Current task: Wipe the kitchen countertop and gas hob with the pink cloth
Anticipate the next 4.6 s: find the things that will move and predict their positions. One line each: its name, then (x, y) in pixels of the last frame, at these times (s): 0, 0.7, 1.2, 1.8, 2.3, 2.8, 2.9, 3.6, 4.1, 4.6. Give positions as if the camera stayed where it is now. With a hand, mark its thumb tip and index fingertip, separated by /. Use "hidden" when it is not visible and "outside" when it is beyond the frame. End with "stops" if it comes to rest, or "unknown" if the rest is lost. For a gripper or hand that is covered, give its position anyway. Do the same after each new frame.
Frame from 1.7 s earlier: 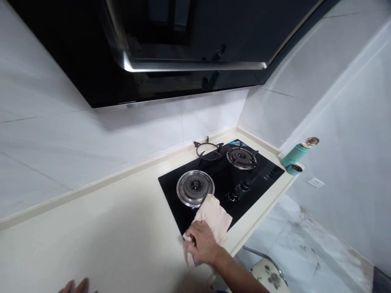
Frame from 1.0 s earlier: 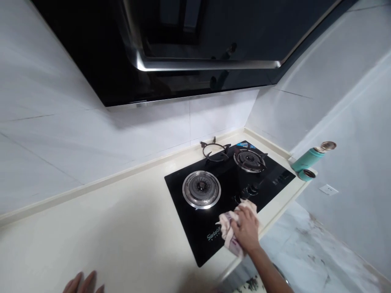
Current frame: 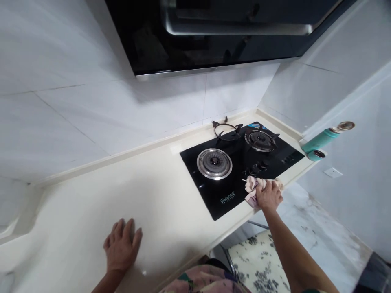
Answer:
pink cloth: (260, 191) (192, 248) outside (159, 253) outside (197, 229) (199, 230) (224, 197) (234, 169) (208, 148)
left hand: (135, 230)/(131, 222) (139, 231)/(134, 221) (104, 258)/(104, 245) (106, 258)/(105, 245) (100, 259)/(104, 245) (99, 258)/(103, 245) (98, 258)/(103, 244) (103, 239)/(97, 237) stops
right hand: (259, 185)/(266, 180) (189, 249)/(191, 237) outside/(113, 289) (170, 232)/(174, 216) outside (194, 228)/(193, 220) (194, 226)/(194, 219) (226, 193)/(224, 191) (225, 164)/(230, 162) (198, 151)/(200, 147)

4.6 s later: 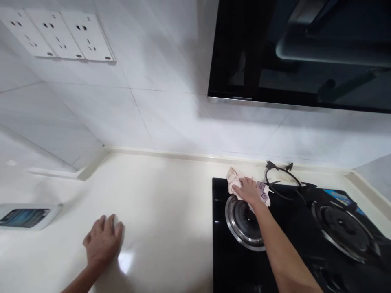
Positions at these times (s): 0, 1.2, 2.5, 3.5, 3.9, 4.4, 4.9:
pink cloth: (249, 189) (282, 262) (237, 216) (261, 196) (250, 182) (193, 183) (162, 234)
right hand: (235, 185)/(239, 181) (273, 255)/(274, 250) (219, 228)/(219, 222) (251, 187)/(256, 186) (235, 172)/(242, 170) (178, 182)/(180, 176) (153, 226)/(152, 219)

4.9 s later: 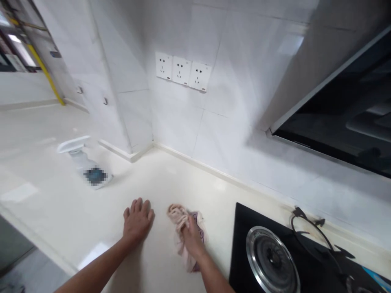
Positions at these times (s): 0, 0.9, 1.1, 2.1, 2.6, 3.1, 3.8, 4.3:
pink cloth: (188, 234) (225, 212) (224, 210) (197, 184) (163, 166) (149, 171) (203, 200) (160, 221)
left hand: (150, 210)/(148, 202) (150, 214)/(148, 205) (150, 215)/(148, 206) (112, 222)/(122, 204) (112, 225)/(122, 205) (112, 226)/(123, 206) (114, 220)/(123, 206) (115, 222)/(123, 207)
right hand: (182, 222)/(180, 216) (213, 204)/(220, 199) (213, 201)/(220, 197) (187, 174)/(196, 172) (153, 161)/(160, 157) (136, 168)/(144, 161) (195, 190)/(204, 188) (146, 221)/(156, 206)

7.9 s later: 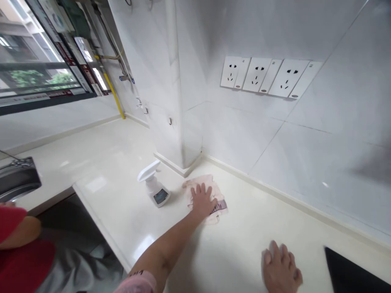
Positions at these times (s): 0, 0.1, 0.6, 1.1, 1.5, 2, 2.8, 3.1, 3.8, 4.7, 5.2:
pink cloth: (205, 198) (218, 202) (226, 260) (170, 253) (182, 229) (218, 190) (218, 195) (198, 195) (174, 251) (252, 270) (249, 271)
left hand: (217, 200)/(212, 188) (231, 207)/(225, 193) outside/(240, 268) (175, 259)/(176, 236) (186, 229)/(185, 213) (226, 193)/(220, 182) (223, 199)/(220, 188) (200, 195)/(199, 186) (177, 250)/(179, 233) (244, 267)/(243, 243) (190, 236)/(189, 220)
right hand: (268, 252)/(273, 244) (268, 252)/(273, 244) (270, 253)/(273, 244) (269, 253)/(273, 243) (269, 253)/(273, 244) (269, 252)/(273, 244) (269, 252)/(273, 244) (269, 252)/(273, 243) (270, 253)/(274, 245) (283, 256)/(277, 245) outside/(232, 271)

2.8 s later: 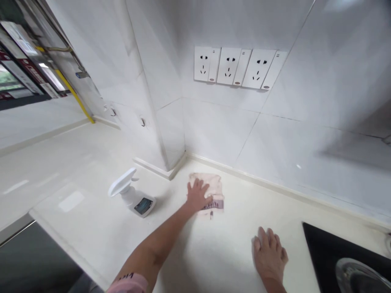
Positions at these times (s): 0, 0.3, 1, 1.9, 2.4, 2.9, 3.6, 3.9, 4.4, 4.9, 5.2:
pink cloth: (206, 194) (186, 198) (165, 263) (244, 261) (241, 262) (284, 249) (213, 234) (255, 207) (292, 275) (291, 254) (290, 243)
left hand: (211, 197)/(208, 186) (188, 197)/(186, 187) (169, 260)/(168, 241) (237, 260)/(234, 237) (182, 242)/(179, 226) (185, 240)/(182, 226) (186, 239)/(187, 224) (187, 238)/(186, 223) stops
right hand: (258, 240)/(261, 230) (258, 240)/(261, 230) (258, 240)/(262, 231) (270, 241)/(264, 231) outside/(226, 266) (268, 257)/(271, 245) (194, 245)/(194, 226) (241, 208)/(242, 198) (276, 275)/(276, 259) unknown

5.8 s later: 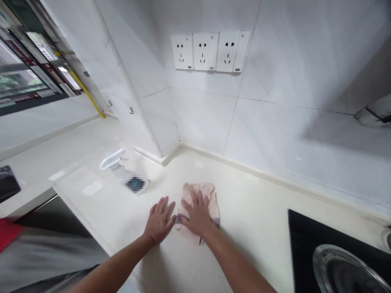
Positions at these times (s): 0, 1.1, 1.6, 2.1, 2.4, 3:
pink cloth: (199, 212) (293, 236) (297, 256) (302, 279) (289, 222) (266, 244)
right hand: (181, 219)/(184, 201) (283, 229)/(286, 219) unknown

